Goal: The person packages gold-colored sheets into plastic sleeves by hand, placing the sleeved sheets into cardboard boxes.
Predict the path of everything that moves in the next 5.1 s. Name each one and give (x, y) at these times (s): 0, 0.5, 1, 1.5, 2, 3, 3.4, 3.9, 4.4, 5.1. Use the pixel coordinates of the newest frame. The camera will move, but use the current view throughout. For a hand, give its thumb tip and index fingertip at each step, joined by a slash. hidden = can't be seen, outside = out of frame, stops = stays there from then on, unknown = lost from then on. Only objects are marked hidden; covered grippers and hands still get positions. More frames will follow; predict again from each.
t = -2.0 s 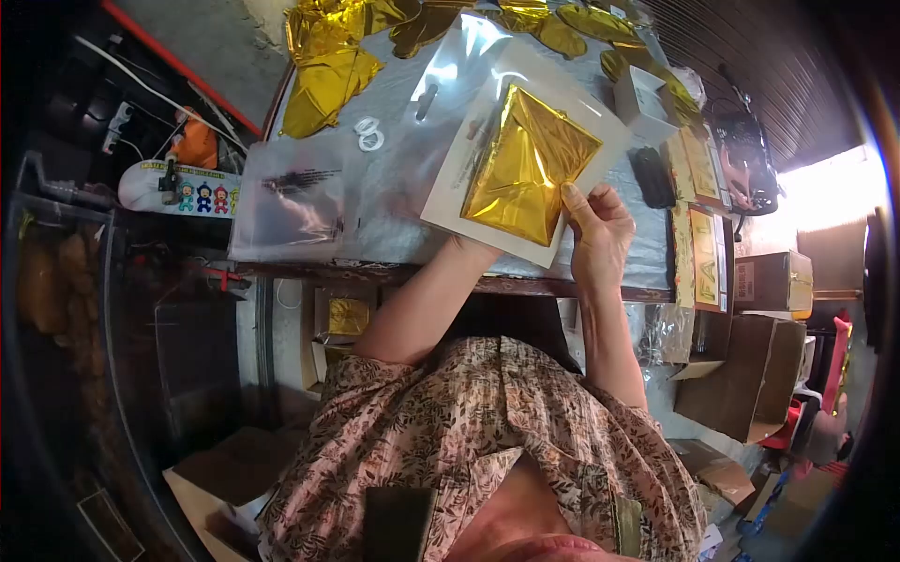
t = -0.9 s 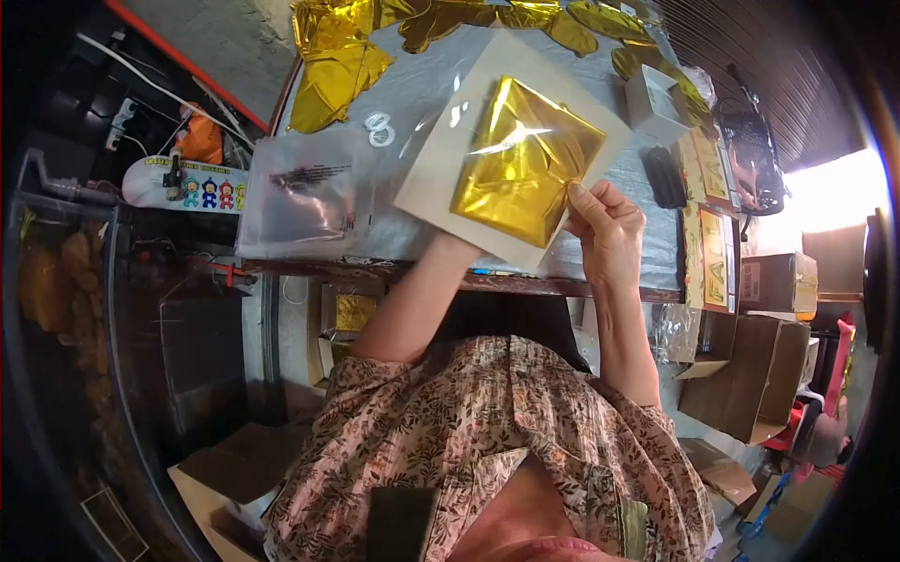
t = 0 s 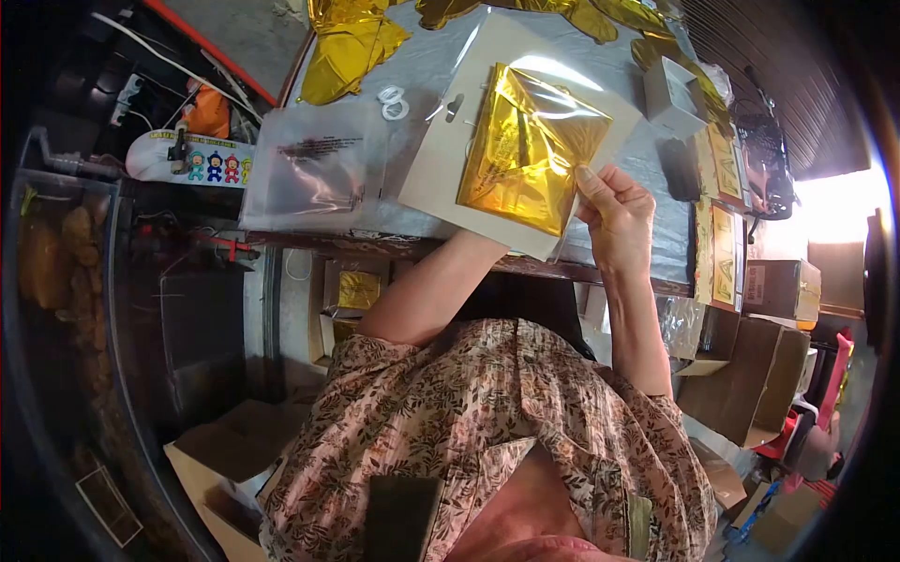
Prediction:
folded gold foil sheet on backing card: (533, 149) (573, 154) (598, 157) (592, 169) (549, 173) (579, 166) (574, 164) (564, 157) stops
clear plastic sleeve with warning text: (523, 138) (576, 143) (598, 150) (588, 164) (549, 166) (578, 162) (573, 160) stops
left hand: (550, 167)/(563, 175) (431, 81)/(501, 91) (505, 142)/(508, 137) (521, 143)/(516, 76) (543, 149)/(583, 142) (534, 113)/(558, 127) (520, 114)/(547, 122) (504, 100)/(554, 116) (493, 95)/(559, 118) (506, 106)/(562, 122)
right hand: (581, 165)/(583, 182) (626, 177)/(622, 194) (649, 177)/(637, 173) (640, 187)/(628, 177) (603, 190)/(594, 184) (632, 169)/(640, 160) (625, 191)/(628, 186) (610, 185)/(605, 179) (601, 188)/(596, 186) (613, 185)/(603, 185)

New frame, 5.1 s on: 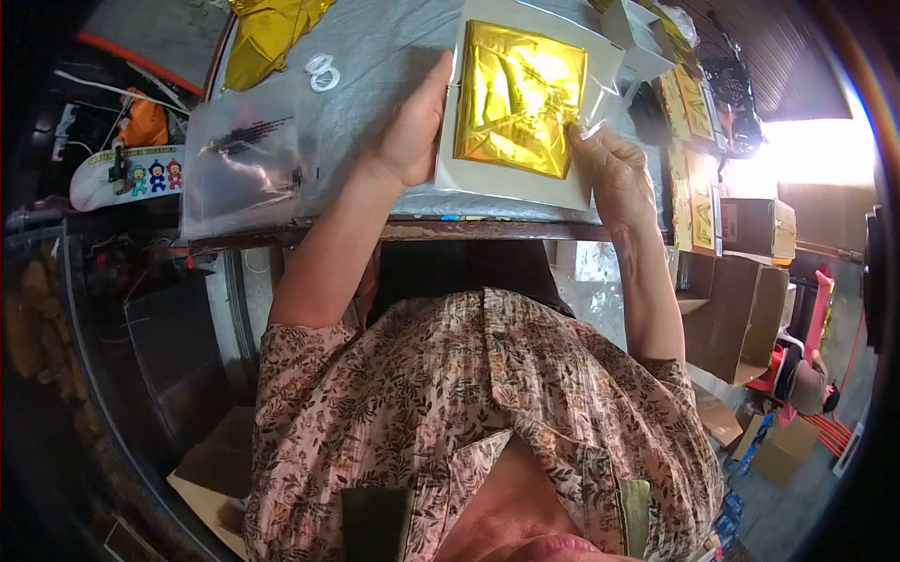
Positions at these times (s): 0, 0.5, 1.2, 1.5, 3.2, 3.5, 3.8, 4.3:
folded gold foil sheet on backing card: (520, 101) (516, 98) (512, 103) (511, 106) (461, 120) (461, 116) (454, 116) (465, 111)
clear plastic sleeve with warning text: (526, 104) (530, 100) (526, 107) (525, 109) (461, 129) (462, 123) (457, 126) (468, 121)
left hand: (444, 53)/(512, 65) (456, 67)/(512, 78) (487, 103)/(494, 78) (501, 97)/(508, 83) (476, 116)/(468, 66) (472, 97)/(464, 53) (486, 130)/(505, 89) (509, 136)/(503, 83)
right hand: (577, 131)/(565, 131) (571, 132)/(562, 134) (569, 154)/(569, 130) (577, 146)/(616, 108) (661, 32)/(651, 18) (640, 26)/(657, 21) outside/(655, 9) (604, 141)/(589, 123)

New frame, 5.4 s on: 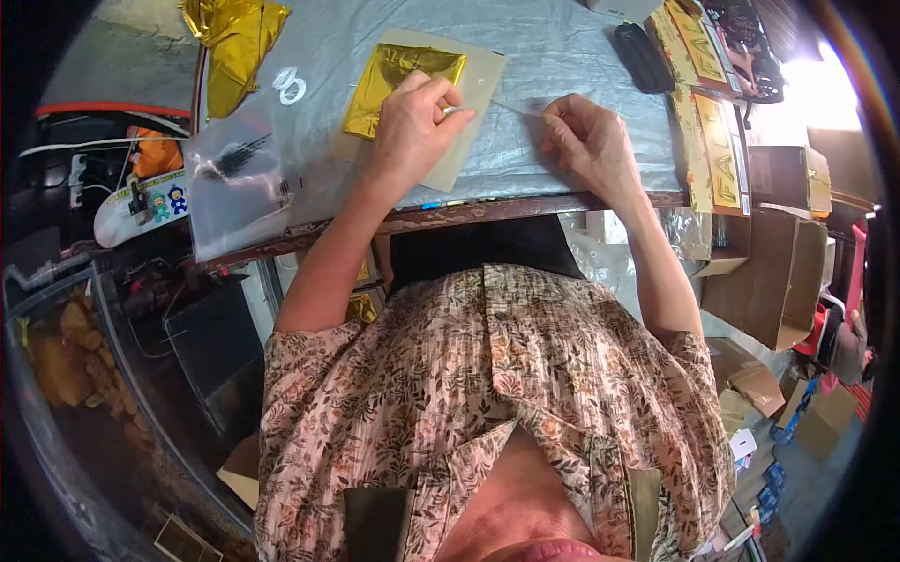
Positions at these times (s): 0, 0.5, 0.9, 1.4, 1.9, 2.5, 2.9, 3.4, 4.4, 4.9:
folded gold foil sheet on backing card: (402, 96) (416, 94) (430, 99) stops
clear plastic sleeve with warning text: (416, 108) (427, 107) (439, 110) (438, 98) (438, 96) (434, 100) (433, 104) (437, 109) (438, 102) (442, 100)
left hand: (473, 116)/(455, 105) (458, 106)/(453, 91) (438, 100)/(433, 53) (440, 108)/(435, 60) (435, 110)/(435, 63) (434, 113)/(438, 65) (434, 115)/(432, 64) (438, 110)/(433, 65) (424, 82)/(412, 50) (416, 76)/(407, 48)
right hand: (548, 118)/(548, 121) (531, 94)/(537, 85) (531, 89)/(537, 86) (525, 84)/(521, 70) (524, 93)/(515, 74) (526, 92)/(518, 72) (528, 96)/(512, 77) (534, 97)/(531, 83) (527, 77)/(515, 75) (515, 82)/(506, 82)

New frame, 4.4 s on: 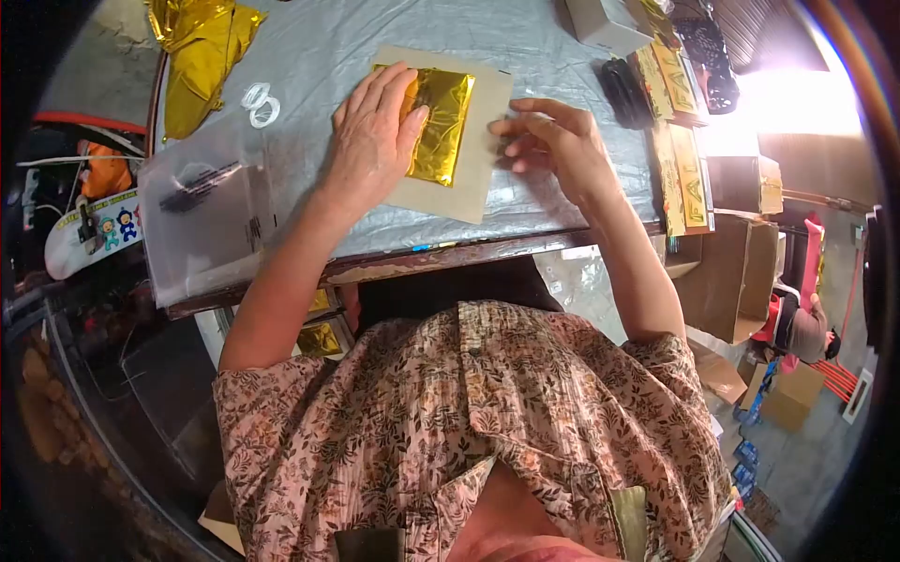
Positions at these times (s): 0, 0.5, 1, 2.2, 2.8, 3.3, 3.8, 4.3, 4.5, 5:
folded gold foil sheet on backing card: (420, 124) (423, 122) (417, 119) (468, 116) (452, 111) (450, 117) stops
clear plastic sleeve with warning text: (429, 132) (434, 130) (429, 124) (397, 98) (387, 75) stops
thin clear plastic straw: hidden hidden hidden hidden hidden (549, 70) (509, 93) (492, 82) stops
left hand: (421, 111)/(408, 74) (412, 104)/(403, 70) (367, 68)/(370, 73) (467, 134)/(465, 83) (437, 142)/(461, 97) (453, 146)/(468, 99) stops
right hand: (528, 113)/(511, 108) (515, 117)/(502, 115) (499, 113)/(499, 123) (549, 93)/(542, 79) (598, 88)/(593, 67) (566, 86)/(561, 76) (536, 99)/(531, 100) (519, 85)/(515, 87) (515, 82)/(520, 87) (514, 83)/(511, 83)

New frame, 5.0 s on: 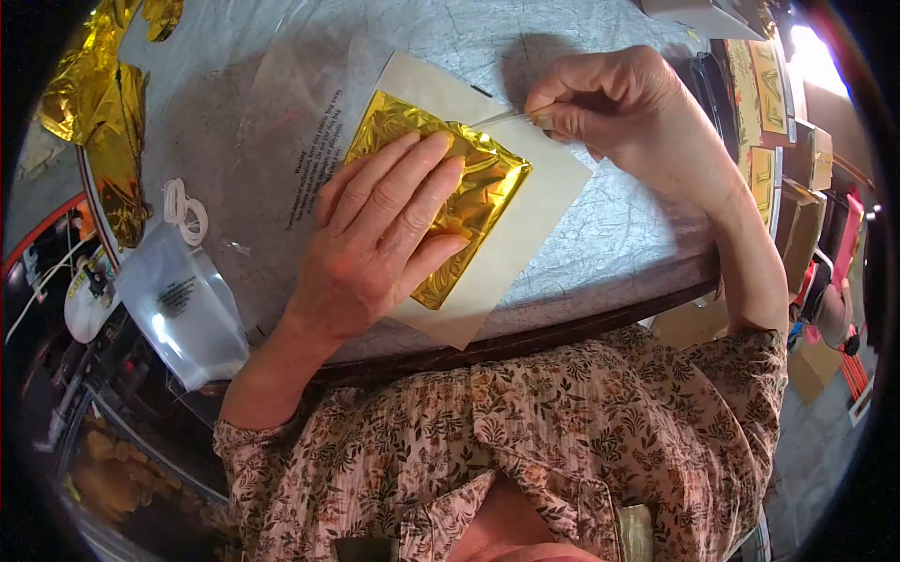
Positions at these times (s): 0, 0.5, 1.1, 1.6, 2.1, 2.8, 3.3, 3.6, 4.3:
thin clear plastic straw: (501, 119) (493, 131) (498, 113) (500, 138) (497, 109) (511, 137) (506, 108) (503, 121) (522, 117)
right hand: (541, 118)/(536, 116) (516, 128)/(509, 131) (544, 115)/(547, 115) (526, 135)/(516, 121) (545, 117)/(540, 99) (563, 151)/(538, 126) (563, 124)/(554, 103) (559, 155)/(532, 117) (568, 140)/(552, 111)

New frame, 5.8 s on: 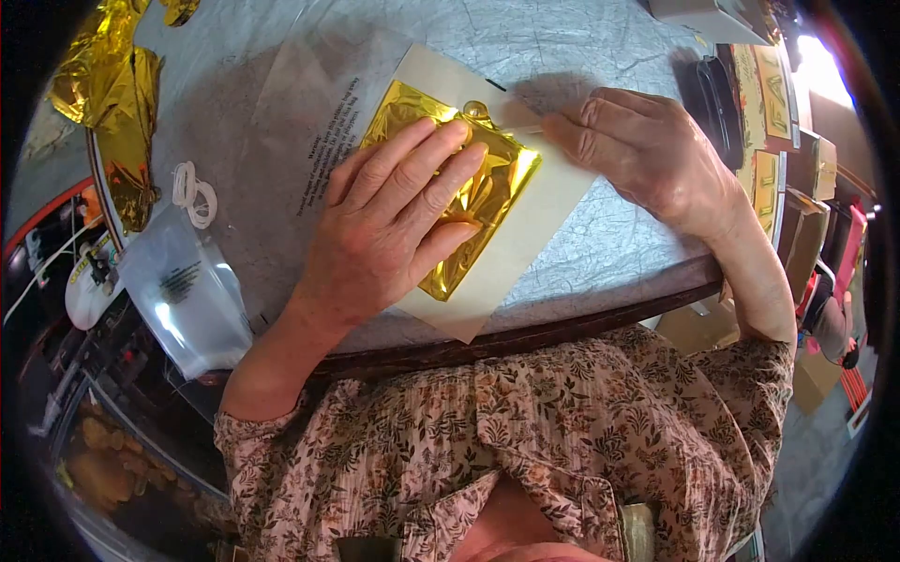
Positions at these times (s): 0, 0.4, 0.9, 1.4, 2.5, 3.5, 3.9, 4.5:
thin clear plastic straw: (523, 129) (513, 141) (527, 115) (532, 123) (525, 139) (552, 116) (522, 103) (521, 130)
left hand: (458, 229)/(475, 155) (459, 229)/(476, 155) (458, 229)/(474, 154) (456, 228)/(475, 153) (459, 225)/(481, 154) (472, 217)/(515, 166) (463, 213)/(499, 161) (463, 220)/(502, 167)
right hand: (589, 162)/(549, 118) (572, 151)/(526, 127) (583, 135)/(565, 111) (593, 145)/(572, 117) (587, 153)/(548, 128) (602, 128)/(591, 102) (569, 117)/(564, 96) (560, 140)/(538, 113)

